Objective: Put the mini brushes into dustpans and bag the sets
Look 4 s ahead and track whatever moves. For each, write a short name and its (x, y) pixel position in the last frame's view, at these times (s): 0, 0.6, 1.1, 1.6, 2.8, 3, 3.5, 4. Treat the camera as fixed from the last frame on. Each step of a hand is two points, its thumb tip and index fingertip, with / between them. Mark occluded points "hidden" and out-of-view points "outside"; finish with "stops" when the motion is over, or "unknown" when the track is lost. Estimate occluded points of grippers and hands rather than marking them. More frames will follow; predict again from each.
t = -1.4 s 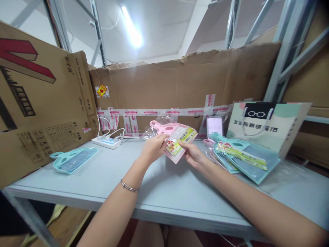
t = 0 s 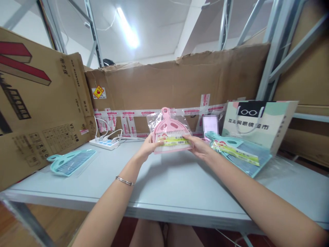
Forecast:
pink dustpan: (171, 133) (168, 140) (169, 137) (169, 131) (169, 131) (168, 131) (166, 138) (170, 139)
pink mini brush: (170, 128) (166, 135) (167, 133) (166, 127) (167, 125) (167, 126) (163, 132) (166, 134)
clear plastic bag: (169, 128) (167, 139) (168, 139) (169, 134) (169, 136) (168, 136) (166, 146) (172, 145)
left hand: (166, 142)/(162, 134) (161, 139)/(158, 141) (163, 139)/(157, 134) (162, 136)/(160, 138) (155, 142)/(153, 135) (155, 141)/(153, 135) (157, 135)/(156, 134) (159, 133)/(164, 138)
right hand: (181, 137)/(181, 136) (180, 145)/(178, 141) (181, 143)/(180, 140) (182, 133)/(178, 131) (184, 142)/(182, 139) (185, 142)/(182, 139) (180, 142)/(185, 138) (177, 143)/(186, 140)

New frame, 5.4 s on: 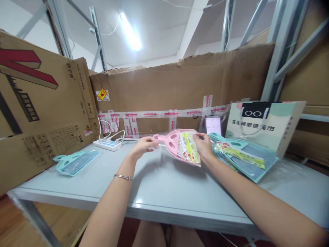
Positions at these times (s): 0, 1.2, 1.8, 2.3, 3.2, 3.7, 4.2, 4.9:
pink dustpan: (180, 145) (181, 145) (166, 140) (158, 139) (145, 152) stops
pink mini brush: (174, 142) (174, 140) (169, 134) (181, 131) (167, 157) stops
clear plastic bag: (179, 145) hidden hidden hidden (115, 149) stops
yellow-green label card: (189, 148) (189, 148) (192, 154) (196, 163) stops
teal dustpan: (248, 156) (248, 156) (248, 156) (248, 156) (248, 156) (255, 156) (239, 149) (201, 144)
teal mini brush: (242, 151) (242, 151) (242, 151) (242, 151) (242, 151) (247, 149) (233, 145) (197, 139)
clear plastic bag: (252, 158) (252, 158) (252, 158) (252, 158) (252, 158) (259, 158) (244, 151) (204, 144)
yellow-green label card: (242, 154) (242, 154) (242, 154) (242, 154) (242, 154) (242, 155) (243, 156) (205, 145)
left hand: (157, 142)/(154, 144) (161, 142)/(161, 134) (165, 141)/(161, 133) (154, 132)/(150, 127) (134, 161)/(136, 162) (143, 147)/(145, 147) (149, 144)/(151, 145) (166, 144)/(167, 145)
right hand: (193, 134)/(198, 135) (191, 137)/(194, 138) (173, 141)/(171, 133) (176, 139)/(175, 135) (183, 145)/(178, 144) (215, 150)/(219, 145) (208, 144)/(203, 142) (184, 144)/(176, 142)

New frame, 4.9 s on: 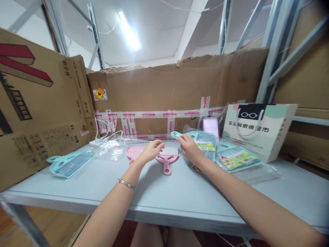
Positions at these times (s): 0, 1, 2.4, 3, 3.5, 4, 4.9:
teal dustpan: (200, 145) (178, 140) (201, 130) (195, 135) (180, 145) (180, 146) (204, 134)
teal mini brush: (196, 140) (174, 137) (196, 127) (190, 133) (175, 146) (175, 148) (200, 134)
clear plastic bag: (203, 145) (171, 138) (157, 125) (165, 124) (165, 123) (164, 125) (112, 139)
yellow-green label card: (204, 145) (170, 144) (158, 135) (167, 137) (169, 138) (167, 139) (187, 138)
left hand: (165, 144)/(165, 146) (162, 138)/(158, 138) (151, 133)/(151, 132) (152, 132)/(152, 127) (154, 132)/(154, 128) (155, 134)/(154, 130) (125, 138)/(115, 136)
right hand: (183, 144)/(174, 143) (182, 139)/(189, 135) (207, 127)/(212, 125) (202, 131)/(198, 129) (181, 134)/(183, 135) (182, 133)/(180, 138) (204, 124)/(204, 125)

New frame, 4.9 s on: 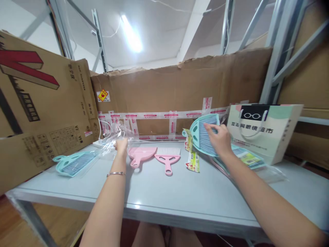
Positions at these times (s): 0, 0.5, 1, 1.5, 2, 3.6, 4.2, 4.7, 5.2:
teal dustpan: (205, 135) (200, 129) (179, 147) (145, 126) (147, 148) (135, 150) stops
teal mini brush: (202, 134) (194, 126) (172, 142) (184, 138) (176, 138) (168, 160) stops
teal dustpan: (246, 158) (246, 158) (246, 158) (246, 158) (246, 158) (235, 155) (171, 138) (170, 139) (170, 136)
teal mini brush: (240, 152) (240, 152) (240, 152) (240, 152) (240, 152) (228, 149) (166, 137) (164, 137) (164, 134)
clear plastic bag: (260, 168) (260, 168) (260, 168) (260, 168) (260, 168) (250, 163) (177, 136) (174, 140) (173, 136)
yellow-green label card: (250, 160) (250, 160) (250, 160) (250, 160) (250, 160) (245, 157) (183, 136) (183, 145) (183, 141)
left hand: (127, 138)/(117, 136) (158, 138)/(157, 129) (170, 145)/(171, 136) (141, 127)/(137, 128) (139, 151)/(142, 150) (145, 141)/(149, 142) (167, 142)/(166, 145) (159, 137)/(159, 139) (158, 135)/(157, 138)
right hand: (206, 125)/(206, 126) (209, 125)/(208, 122) (175, 141)/(176, 135) (187, 132)/(189, 134) (184, 138)/(182, 135) (205, 146)/(210, 147) (169, 150)/(171, 147) (185, 140)/(185, 142) (183, 137)/(184, 138)

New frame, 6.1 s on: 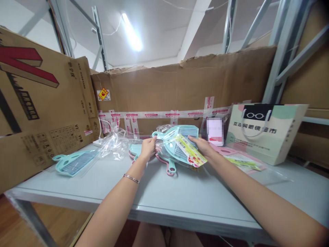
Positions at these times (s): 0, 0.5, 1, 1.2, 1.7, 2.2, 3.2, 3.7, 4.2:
teal dustpan: (181, 143) (199, 131) (188, 136) (181, 139) (174, 142) (183, 139) (148, 147) (138, 147) (138, 147)
teal mini brush: (175, 141) (194, 129) (182, 133) (176, 135) (169, 139) (170, 142) (174, 153) stops
clear plastic bag: (169, 138) (147, 128) (139, 140) (115, 143) stops
yellow-green label card: (190, 151) (203, 162) stops
bagged pink dustpan and brush set: (240, 161) (240, 161) (240, 161) (240, 161) (240, 161) (240, 161) hidden hidden (230, 161)
left hand: (160, 136)/(155, 146) (138, 131)/(139, 131) (131, 135)/(119, 128) (158, 133)/(157, 127) (165, 133)/(163, 128) (162, 138)/(161, 130) (135, 146)/(141, 139) (144, 142)/(147, 138) (148, 138)/(150, 138)
right hand: (186, 139)/(185, 139) (204, 131)/(203, 132) unknown

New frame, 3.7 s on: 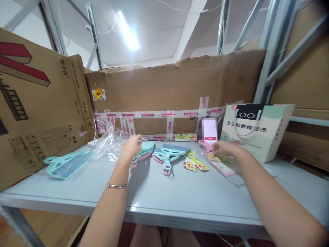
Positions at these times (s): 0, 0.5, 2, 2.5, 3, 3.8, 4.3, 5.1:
bagged pink dustpan and brush set: hidden (224, 160) hidden (184, 145) (172, 149) (165, 140) (167, 140) (168, 144)
left hand: (140, 142)/(143, 139) (144, 138)/(146, 138) (151, 142)/(154, 144) (162, 135)/(158, 132) (159, 138)/(153, 140) (146, 133)/(142, 143) (149, 134)/(144, 143) (147, 131)/(145, 140)

